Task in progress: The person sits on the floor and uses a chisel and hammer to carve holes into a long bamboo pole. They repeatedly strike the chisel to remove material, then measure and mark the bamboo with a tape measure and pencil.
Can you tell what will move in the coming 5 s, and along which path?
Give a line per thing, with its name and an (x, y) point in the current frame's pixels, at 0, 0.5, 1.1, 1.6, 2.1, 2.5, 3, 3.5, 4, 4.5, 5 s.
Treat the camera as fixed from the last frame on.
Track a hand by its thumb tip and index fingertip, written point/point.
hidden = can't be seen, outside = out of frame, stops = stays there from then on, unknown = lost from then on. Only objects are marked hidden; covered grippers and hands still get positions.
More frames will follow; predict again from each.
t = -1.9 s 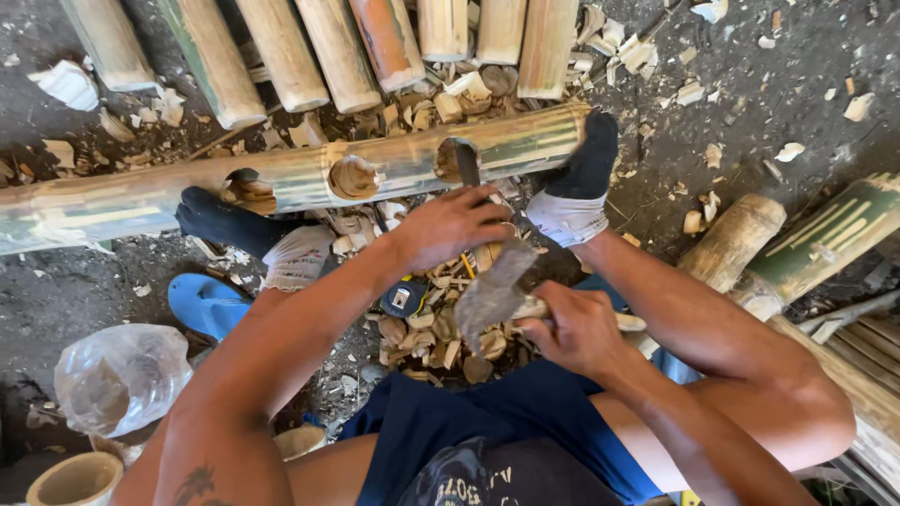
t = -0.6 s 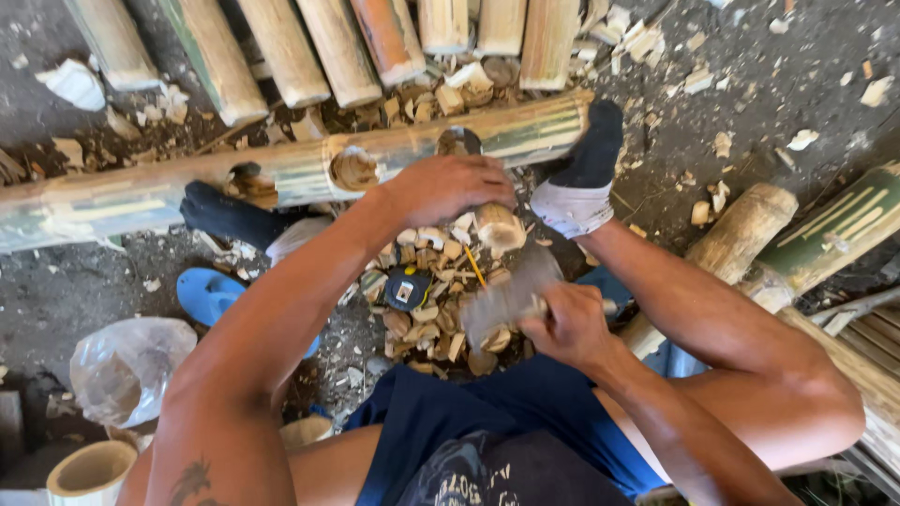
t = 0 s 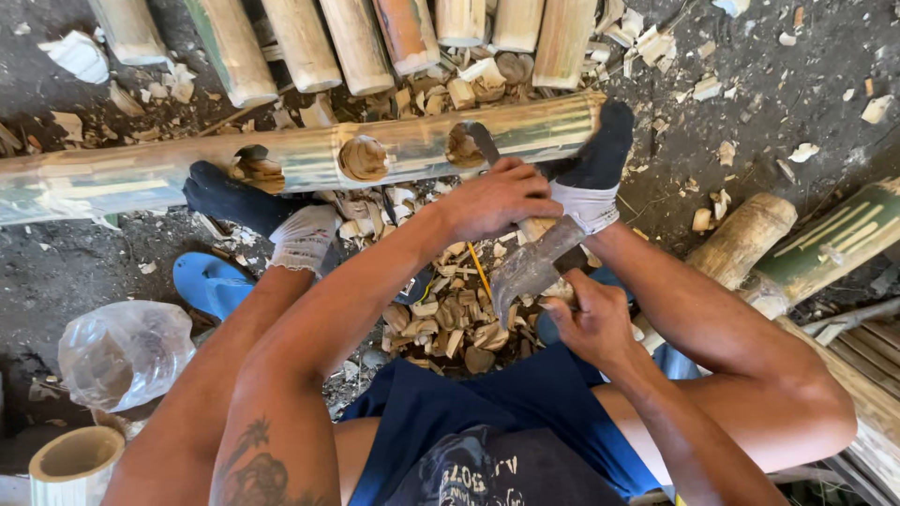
claw hammer with wooden handle: (557, 287) (556, 287) (581, 296) (507, 172) (572, 236) (518, 243) (580, 200) (523, 136) (598, 225) (535, 289) (520, 298)
chisel with wooden handle: (513, 190) (513, 186) (506, 177) (483, 188) (462, 198) (475, 172) (463, 193) (465, 143) (475, 207) (463, 202) (484, 201)
left hand: (520, 216)/(563, 216) (518, 211)/(555, 199) (512, 204)/(539, 176) (488, 166)/(498, 122) (448, 211)/(483, 200) (466, 197)/(493, 169) (454, 208)/(483, 201) (487, 179)/(499, 121) (458, 211)/(496, 204) (459, 226)/(483, 222) (472, 220)/(507, 220)
right hand: (544, 304)/(560, 287) (538, 292)/(547, 275) (538, 251)/(549, 238) (505, 185)/(525, 168) (565, 248)/(575, 257) (514, 270)/(529, 256) (570, 215)/(564, 215) (522, 160)/(535, 175) (592, 242)/(590, 245) (531, 303)/(553, 296) (512, 308)/(547, 302)

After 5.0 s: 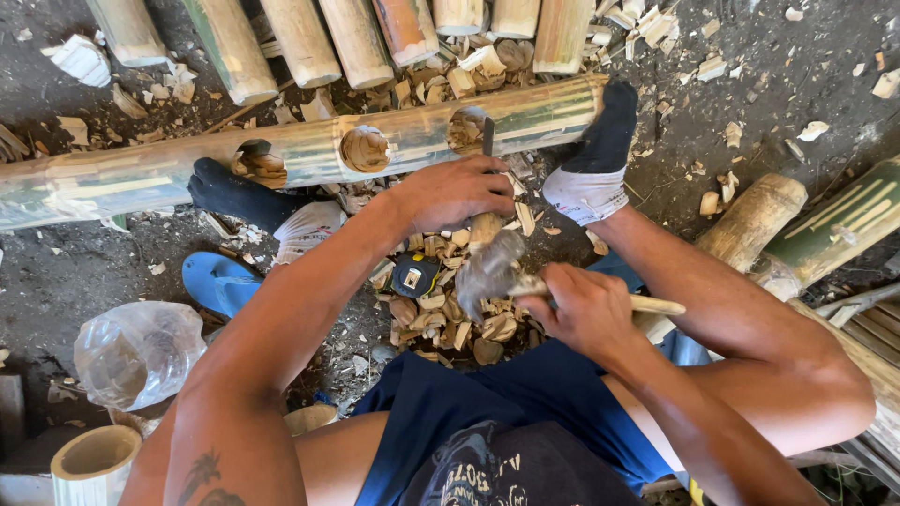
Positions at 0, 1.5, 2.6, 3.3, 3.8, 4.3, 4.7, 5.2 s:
claw hammer with wooden handle: (526, 285) (532, 291) (535, 249) (562, 265) (518, 224) (586, 161) (632, 144) (638, 110)
chisel with wooden handle: (487, 190) (499, 178) (495, 170) (493, 191) (475, 160) (509, 195) (451, 70) (457, 62)
left hand: (475, 210)/(510, 208) (482, 221)/(522, 194) (498, 205)/(531, 174) (487, 215)/(517, 201) (490, 188)/(506, 153) (489, 199)/(518, 164) (474, 55)/(421, 5) (492, 49)/(487, 44)
right hand: (518, 295)/(553, 289) (526, 308)/(552, 289) (530, 270)/(555, 259) (546, 268)/(567, 254) (509, 253)/(540, 244) (575, 181)/(589, 190) (607, 178)/(625, 173) (615, 142)/(631, 136)

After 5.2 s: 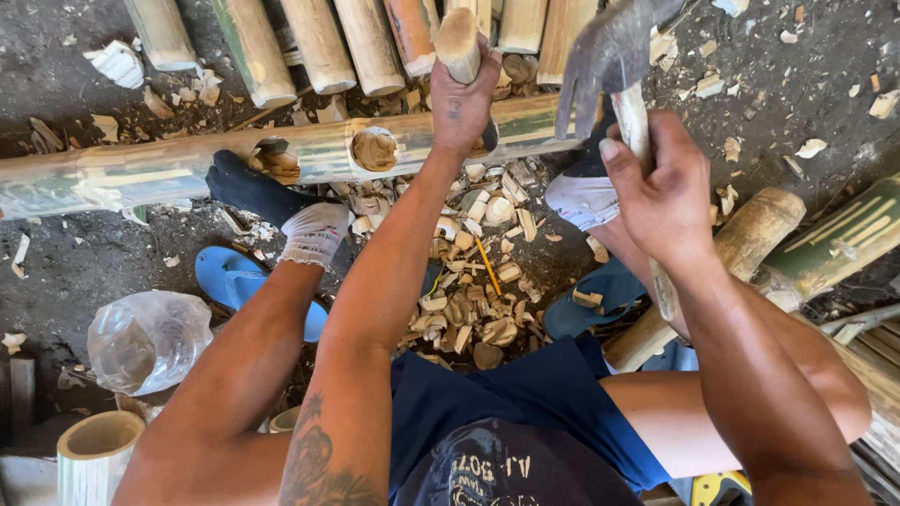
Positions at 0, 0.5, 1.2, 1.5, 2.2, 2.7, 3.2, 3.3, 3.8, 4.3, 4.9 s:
claw hammer with wooden handle: (630, 112) (540, 100) (594, 91) (636, 108) (609, 146) (608, 131) (609, 124) (548, 128) (534, 143) (572, 113) (468, 110)
chisel with wooden handle: (464, 70) (479, 107) hidden hidden (448, 111) (502, 94) (482, 110) (478, 107) (461, 94) (442, 80) (433, 117)
left hand: (497, 59)/(492, 55) (514, 101)/(506, 84) (512, 98)/(518, 89) (525, 115)/(512, 76) (487, 101)/(471, 84) (539, 110)/(533, 76) (526, 135)/(505, 80) (526, 139)/(510, 87) (503, 114)/(485, 77) (480, 81)/(455, 62) (470, 109)/(472, 109)
right hand: (608, 142)/(623, 137) (548, 129)/(578, 122) (574, 121)/(608, 94) (609, 136)/(636, 119) (602, 170)/(627, 171) (598, 166)/(626, 155) (590, 145)/(614, 142) (561, 148)/(588, 140) (541, 164)/(565, 151) (561, 140)/(589, 138) (486, 130)/(509, 110)

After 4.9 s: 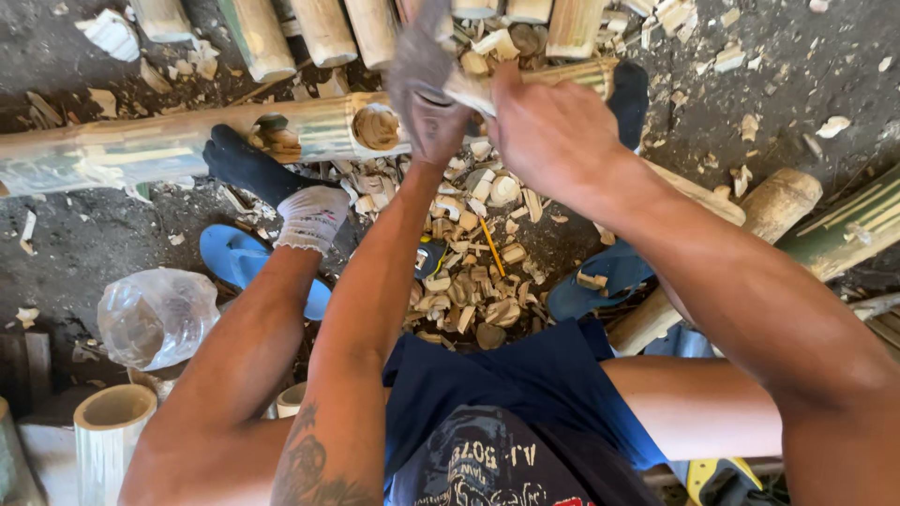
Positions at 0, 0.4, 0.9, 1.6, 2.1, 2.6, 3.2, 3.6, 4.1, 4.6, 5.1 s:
claw hammer with wooden handle: (471, 93) (474, 112) (541, 93) (457, 100) (497, 112) (527, 132) (614, 115) (522, 102) (549, 142) (531, 171) (530, 208)
chisel with wooden handle: (436, 98) (421, 95) (401, 92) (428, 111) (458, 123) (455, 114) (473, 71) (480, 108) (481, 126) (473, 136) (474, 179)
left hand: (475, 89)/(476, 90) (477, 96)/(468, 89) (438, 71)/(432, 74) (467, 94)/(458, 88) (505, 108)/(488, 94) (507, 126)/(494, 86) (518, 61)/(509, 38) (520, 100)/(503, 69) (511, 117)/(501, 83) (509, 156)/(515, 116) (500, 182)/(512, 150)
right hand: (490, 115)/(514, 93) (498, 133)/(518, 104) (552, 124)/(572, 107) (482, 117)/(503, 94) (518, 136)/(541, 110) (544, 160)/(564, 141) (597, 136)/(619, 141) (544, 124)/(564, 92) (555, 164)/(579, 152) (544, 183)/(564, 165) (538, 219)/(553, 204)

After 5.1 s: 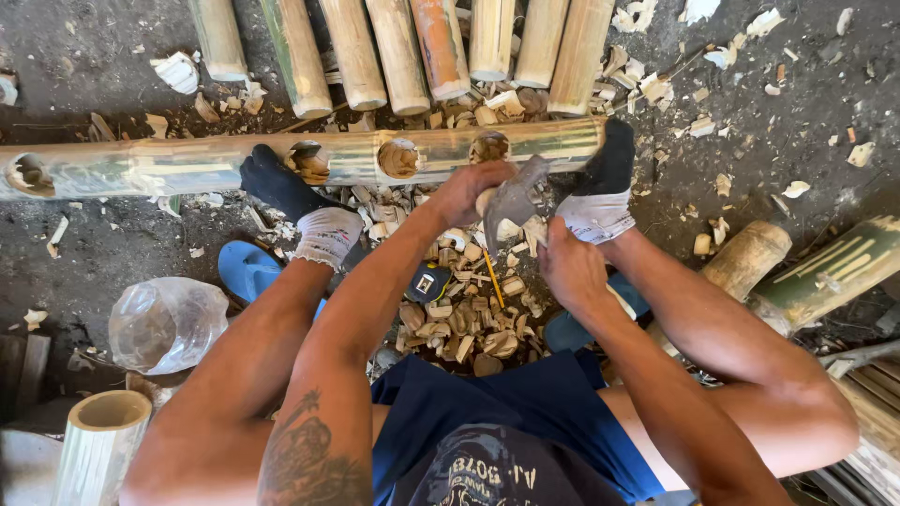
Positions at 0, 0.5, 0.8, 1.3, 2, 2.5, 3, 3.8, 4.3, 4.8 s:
claw hammer with wooden handle: (534, 233) (526, 255) (534, 246) (534, 246) (535, 251) (586, 210) (679, 191) (541, 222) (553, 261) (553, 261)
chisel with wooden handle: (488, 200) (474, 140) (478, 215) (446, 217) stops
short tan bamboo tube: (582, 53) (582, 53) (582, 53) outside (576, 213) (556, 211) (556, 201) (567, 180) (538, 175) (859, 331)
left hand: (508, 211)/(520, 182) (509, 144)/(476, 109) (496, 233)/(495, 192) (497, 203)/(490, 178) (548, 121)/outside (546, 156)/outside (577, 187)/(558, 48) (608, 199)/(557, 60) (642, 213)/(591, 92) (750, 315)/outside
right hand: (541, 245)/(555, 232) (526, 269)/(538, 258) (547, 158)/(555, 141) (555, 85)/(600, 67) (533, 267)/(540, 244) (579, 221)/(580, 214) (726, 213)/(732, 206) (536, 237)/(549, 225) (653, 153)/(606, 84) (741, 338)/(698, 227)

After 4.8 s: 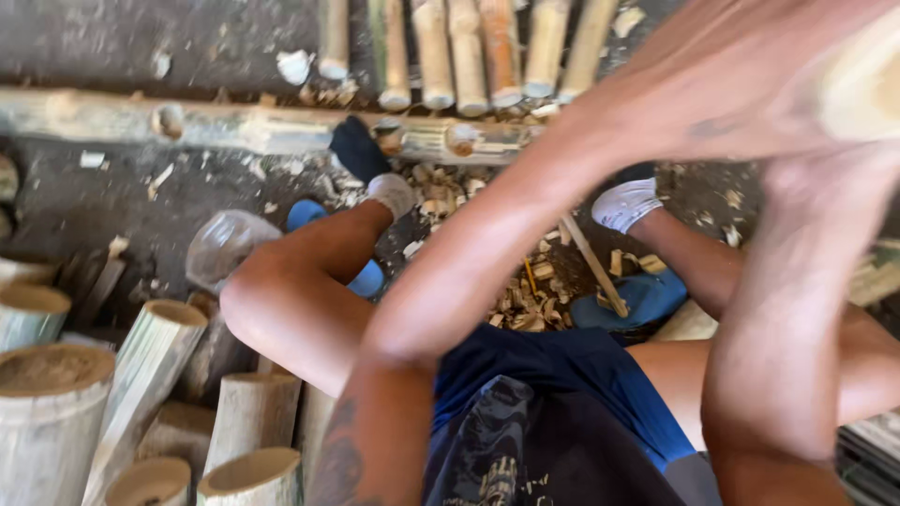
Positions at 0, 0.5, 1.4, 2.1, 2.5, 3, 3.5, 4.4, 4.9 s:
claw hammer with wooden handle: (586, 253) (586, 253) (582, 221) (649, 186) (695, 192) (648, 172) (735, 191) (695, 197) (695, 197)
long bamboo pole with carved holes: (422, 138) (422, 138) (422, 138) (419, 133) (437, 126) (433, 123) (434, 123) (352, 126) (391, 74)
short tan bamboo tube: (837, 98) (648, 86) (622, 59) stops
left hand: (764, 146)/outside (543, 179)/(545, 150) (576, 155)/(579, 141) (572, 176)/(586, 128) (574, 170)/(588, 123) (563, 169)/(575, 134) (610, 184)/(607, 143) (385, 160)/(379, 161) (288, 109)/(297, 122)
right hand: (758, 154)/(720, 105) (613, 138)/(657, 112) (573, 238)/(585, 234) (621, 213)/(622, 217) (656, 202)/(665, 202) (634, 200)/(632, 205) (675, 205)/(694, 197) (460, 157)/(449, 170) (547, 120)/(548, 111)

